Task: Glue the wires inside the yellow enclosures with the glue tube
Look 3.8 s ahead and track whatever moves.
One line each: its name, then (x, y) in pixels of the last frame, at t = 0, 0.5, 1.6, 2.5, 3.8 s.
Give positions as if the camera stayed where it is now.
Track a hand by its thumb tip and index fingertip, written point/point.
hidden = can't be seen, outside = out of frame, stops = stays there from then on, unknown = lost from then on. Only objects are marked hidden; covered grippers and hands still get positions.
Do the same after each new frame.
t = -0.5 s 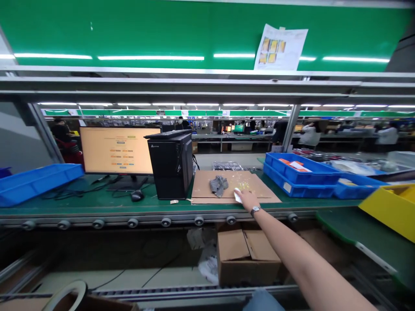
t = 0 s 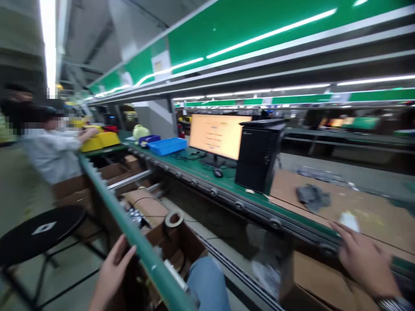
black tape strip with yellow backing: hidden (129, 283) outside outside outside
small black tape piece: hidden hidden hidden (235, 296) outside
left hand: (135, 245)/(126, 236) (128, 258)/(131, 260) (219, 297)/(226, 300) (240, 306)/(240, 284) outside

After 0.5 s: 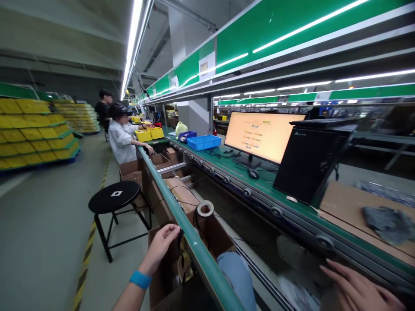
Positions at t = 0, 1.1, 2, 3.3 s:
black tape strip with yellow backing: (181, 246) (277, 282) (289, 308) outside
small black tape piece: hidden hidden (290, 286) outside
left hand: (180, 227)/(180, 230) (274, 279)/(283, 284) (297, 296)/(291, 279) outside
right hand: (339, 287)/(320, 269) (292, 285)/(288, 284) (329, 302)/(319, 305) outside/(382, 279)

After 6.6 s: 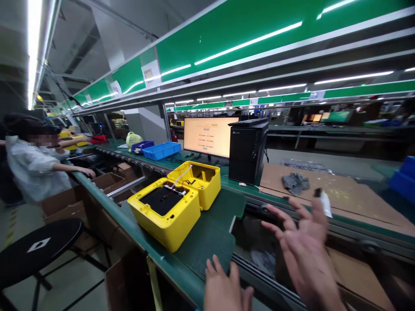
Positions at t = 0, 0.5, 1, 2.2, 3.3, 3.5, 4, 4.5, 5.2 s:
yellow hinged enclosure: (176, 200) (209, 217) (259, 243) (266, 236) (258, 233) (258, 232) (256, 233) (256, 226) (257, 226)
green conveyor pallet: (191, 232) (214, 245) (243, 261) stops
small black tape piece: (318, 193) (322, 223) hidden hidden hidden hidden (306, 164) (244, 165) (239, 170)
red and black wires: (185, 183) (185, 183) (185, 183) (281, 208) (266, 207) (265, 207) (262, 205) (263, 201) (263, 200)
right hand: (293, 227)/(321, 201) (301, 231)/(327, 221) (295, 216)/(328, 203) (295, 217)/(321, 195) (291, 213)/(315, 191) (290, 213)/(314, 193) (289, 189)/(309, 166) (238, 183)/(239, 167) (236, 187)/(236, 173)

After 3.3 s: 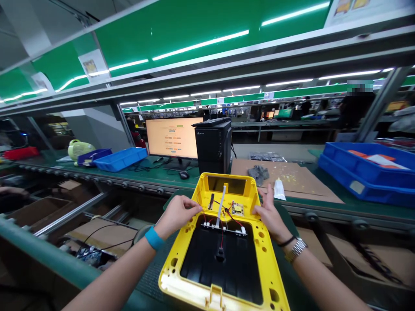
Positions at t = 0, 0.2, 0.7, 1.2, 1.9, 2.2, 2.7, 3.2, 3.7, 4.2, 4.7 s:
yellow hinged enclosure: (223, 240) (223, 239) (223, 240) (222, 235) (224, 236) (223, 235) stops
small black tape piece: hidden hidden (259, 161) (208, 168) (204, 173) (204, 176) (206, 171) (202, 174) (201, 179) (198, 181) (199, 174)
red and black wires: (227, 213) (227, 211) (225, 210) (225, 205) (226, 204) (226, 203) (228, 198) stops
left hand: (204, 208)/(201, 211) (204, 205)/(201, 208) (201, 204)/(199, 205) (196, 204)/(197, 206) (201, 207)/(205, 211) (199, 206)/(206, 208) (206, 213)/(208, 209) (203, 212)/(206, 209) (200, 212)/(202, 208) (201, 209)/(205, 209) (201, 213)/(204, 208)
right hand: (253, 209)/(270, 183) (252, 209)/(270, 185) (247, 188)/(262, 162) (203, 188)/(205, 170) (203, 193)/(203, 177) (202, 196)/(201, 180) (204, 190)/(204, 175) (202, 194)/(199, 179) (201, 202)/(197, 183) (200, 207)/(194, 184) (200, 199)/(197, 176)

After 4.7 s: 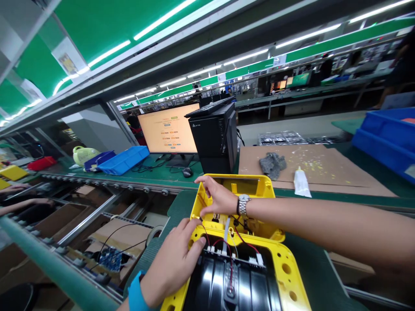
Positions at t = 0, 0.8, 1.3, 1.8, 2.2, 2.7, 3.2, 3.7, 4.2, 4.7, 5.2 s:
small black tape piece: (197, 181) (263, 196) (241, 218) (239, 217) (239, 216) (240, 215) (235, 215) (238, 214) (239, 213) (238, 216) (242, 221)
left hand: (202, 236)/(206, 225) (232, 237)/(228, 233) (234, 217)/(237, 219) (240, 222)/(241, 214) (240, 223)/(229, 207) (239, 227)/(234, 214) (236, 229)/(226, 215) (241, 228)/(228, 211) (242, 241)/(241, 229) (238, 232)/(237, 226) (244, 235)/(252, 221)
right hand: (201, 212)/(195, 184) (271, 217)/(263, 200) (252, 227)/(241, 223) (249, 231)/(238, 223) (252, 210)/(245, 210) (246, 223)/(240, 220) (240, 227)/(236, 228) (244, 220)/(235, 220) (243, 222)/(238, 221) (244, 220)/(240, 222) (247, 221)/(240, 225)

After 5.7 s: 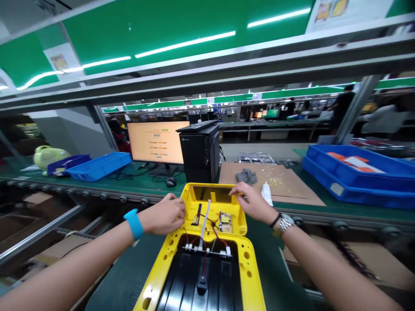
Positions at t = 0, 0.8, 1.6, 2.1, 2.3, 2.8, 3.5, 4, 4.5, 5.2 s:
yellow and white glue tube: (267, 193) (270, 189) (209, 188) (205, 193) (203, 193) (202, 194) (197, 199) (210, 193) (279, 252) (269, 258)
left hand: (183, 219)/(178, 229) (178, 226)/(184, 221) unknown
right hand: (238, 195)/(230, 196) (270, 189)/(267, 185) (207, 192)/(212, 196) (205, 196)/(210, 199) (204, 196)/(209, 200) (204, 197)/(208, 199) (203, 203)/(205, 203) (213, 195)/(215, 194) (258, 237)/(252, 236) (251, 245)/(247, 248)

